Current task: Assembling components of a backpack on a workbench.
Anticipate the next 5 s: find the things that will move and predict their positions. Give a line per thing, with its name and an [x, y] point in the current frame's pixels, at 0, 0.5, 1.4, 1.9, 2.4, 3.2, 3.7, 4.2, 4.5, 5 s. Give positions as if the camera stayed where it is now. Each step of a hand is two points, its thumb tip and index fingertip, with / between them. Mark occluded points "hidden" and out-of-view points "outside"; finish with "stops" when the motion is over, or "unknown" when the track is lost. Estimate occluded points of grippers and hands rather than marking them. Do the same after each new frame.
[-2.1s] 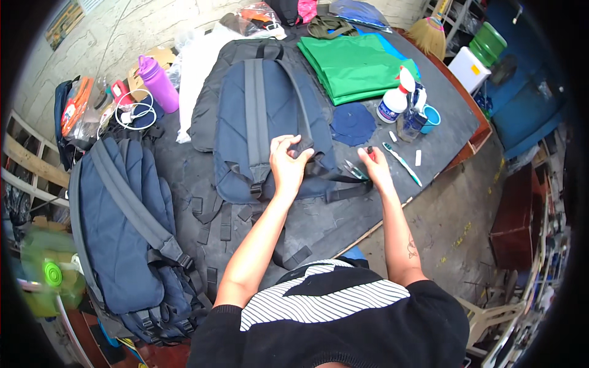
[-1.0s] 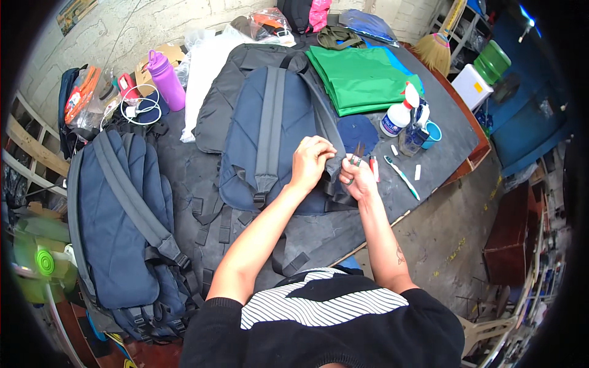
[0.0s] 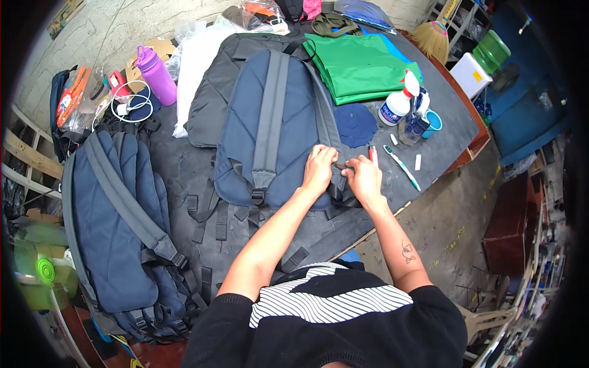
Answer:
green-handled thread snips: [343, 167] [342, 157] [349, 168] [345, 171] [349, 178] [350, 181] [350, 183] [349, 184] [350, 188] [340, 195]
left hand: [332, 160]/[334, 158] [323, 142]/[321, 145] [325, 163]/[326, 161] [328, 164]/[326, 165] [326, 164]/[325, 166] [318, 175]/[318, 176] [328, 194]/[327, 192] [325, 192]/[325, 190] stops
right hand: [345, 172]/[350, 166] [343, 162]/[345, 153] [341, 175]/[347, 162] [348, 177]/[350, 168] [344, 182]/[350, 167] [340, 183]/[347, 173] [336, 192]/[343, 181] [335, 192]/[341, 183] [346, 196]/[351, 185] [343, 200]/[346, 195]

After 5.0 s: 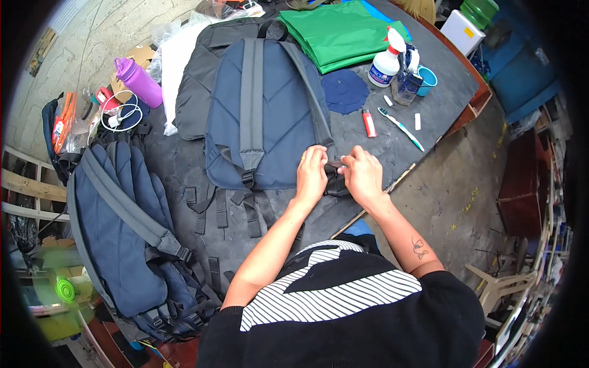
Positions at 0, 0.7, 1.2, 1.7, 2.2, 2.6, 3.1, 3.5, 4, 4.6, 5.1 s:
navy backpack panel with gray straps: [265, 114] [264, 114] [264, 114] [265, 114] [265, 114] [263, 110] [272, 107] stops
green-handled thread snips: [338, 165] [348, 155] [341, 158] [334, 168] [374, 128] [334, 119] [294, 117] [294, 115] [308, 149] [312, 148] [295, 125]
left hand: [322, 159]/[323, 157] [324, 170]/[324, 167] [323, 167]/[322, 164] [322, 167]/[320, 167] [358, 194]/[374, 184] [259, 167]/[244, 143] [271, 159]/[265, 146] [275, 164]/[272, 140] [270, 166]/[271, 162] [292, 166]/[283, 154] [271, 161]/[270, 146]
right hand: [342, 169]/[345, 164] [335, 162]/[341, 148] [342, 167]/[347, 154] [338, 170]/[341, 167] [360, 132]/[371, 122] [327, 128]/[333, 111] [278, 121]/[282, 129] [272, 117]/[278, 120] [294, 150]/[299, 142] [306, 142]/[303, 141] [276, 140]/[286, 130]

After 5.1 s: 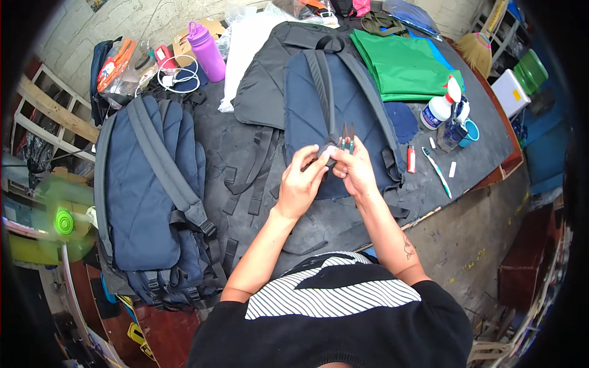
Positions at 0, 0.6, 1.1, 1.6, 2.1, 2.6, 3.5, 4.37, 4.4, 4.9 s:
green-handled thread snips: [348, 141] [343, 159] [337, 165] [338, 166] [348, 162] [428, 155] [420, 162] stops
white and teal toothbrush: [437, 171] [437, 171] [437, 171] [437, 171] [437, 171] [437, 171] [432, 160] [293, 78] stops
left hand: [322, 167]/[326, 153] [311, 158]/[312, 162] [305, 153]/[307, 159] [307, 157]/[306, 162] [334, 176]/[317, 152] [337, 188]/[315, 153] [314, 138]/[304, 115] unknown
right hand: [331, 149]/[342, 143] [331, 165]/[338, 152] [327, 170]/[333, 157] [327, 169]/[332, 158] [353, 157]/[342, 155] [427, 162]/[434, 152] [438, 171]/[442, 168] [310, 89]/[311, 89] stops

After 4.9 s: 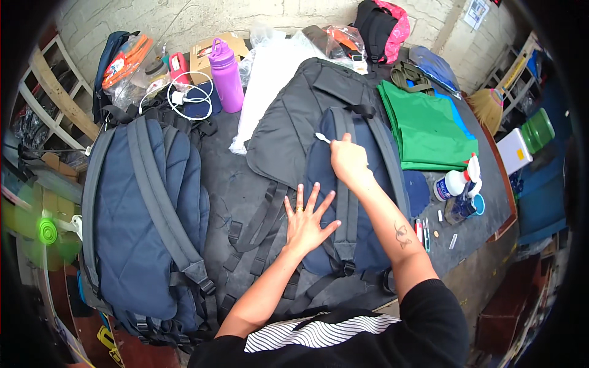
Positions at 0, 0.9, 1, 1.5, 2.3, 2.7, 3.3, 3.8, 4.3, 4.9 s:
white and teal toothbrush: [329, 142] [335, 207] [333, 211] [322, 200] [377, 208] [373, 217] [386, 263] [390, 260] [457, 256] [402, 202]
left hand: [339, 225]/[330, 191] [338, 219]/[299, 182] stops
right hand: [336, 146]/[335, 142] [348, 211]/[338, 198] [344, 212]/[337, 198] [334, 204]/[329, 190] [375, 212]/[372, 200] [373, 216]/[370, 208] [381, 275]/[376, 259] [382, 270]/[375, 256] [434, 263]/[441, 246] [385, 215]/[392, 205]

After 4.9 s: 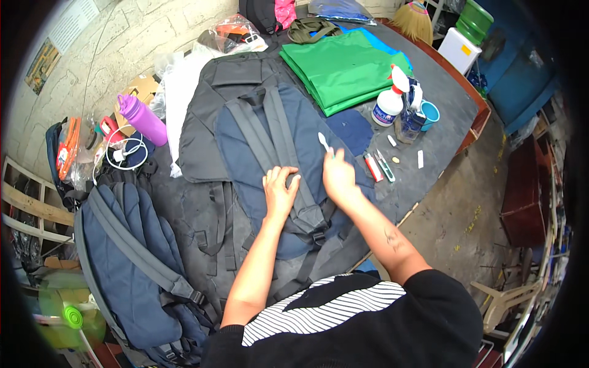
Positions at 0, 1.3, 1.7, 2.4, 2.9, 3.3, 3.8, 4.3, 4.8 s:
navy backpack panel with gray straps: [288, 167] [287, 168] [287, 168] [287, 168] [280, 193] [284, 196] [283, 191] [280, 188] [280, 197]
green-handled thread snips: [385, 167] [385, 167] [385, 167] [385, 167] [385, 167] [385, 167] [389, 161] [336, 162] [349, 152]
white and teal toothbrush: [328, 148] [303, 120] [303, 109] [296, 124] [373, 136] [377, 146] [385, 149] stops
left hand: [297, 179]/[294, 172] [298, 180]/[296, 174] [300, 182]/[297, 176] [298, 180]/[295, 175] [291, 209]/[282, 193] [305, 174]/[309, 168] [323, 153]/[322, 151] [318, 150]/[318, 150] [260, 139]/[247, 118]
right hand: [330, 166]/[333, 154] [302, 129]/[306, 127] [294, 124]/[296, 123] [297, 132]/[298, 135] [380, 151]/[379, 139] [384, 170]/[386, 163] [393, 163]/[389, 155] [336, 165]/[340, 158] [344, 149]/[350, 147]

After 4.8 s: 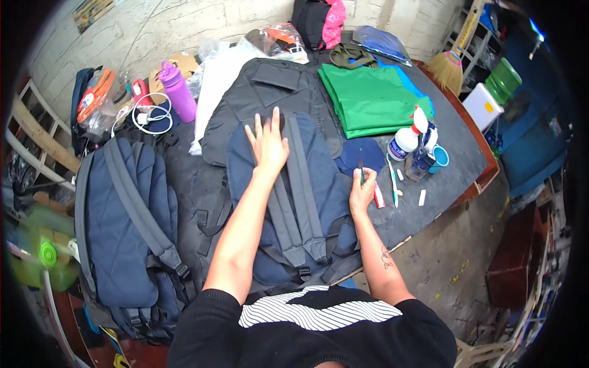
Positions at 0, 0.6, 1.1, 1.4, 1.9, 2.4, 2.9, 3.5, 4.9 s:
navy backpack panel with gray straps: [289, 198] [290, 210] [290, 210] [294, 216] [290, 211] [290, 208] [286, 192] [283, 197] [285, 199]
green-handled thread snips: [362, 173] [331, 144] [331, 142] [342, 208] [336, 217] [319, 186] [343, 184] [321, 205] [349, 233]
left hand: [286, 141]/[280, 118] [291, 182]/[286, 158] [285, 184]/[275, 155] [251, 196]/[236, 175] [224, 181]/[231, 176] [256, 201]/[249, 178] [235, 177]/[226, 160] [274, 217]/[260, 197] [267, 219]/[261, 206]
right hand: [357, 171]/[363, 171] [330, 140]/[334, 127] [324, 129]/[336, 124] [342, 189]/[345, 185] [339, 203]/[340, 201] [314, 176]/[318, 177] [335, 182]/[338, 180] [315, 197]/[322, 192] [347, 219]/[354, 207]

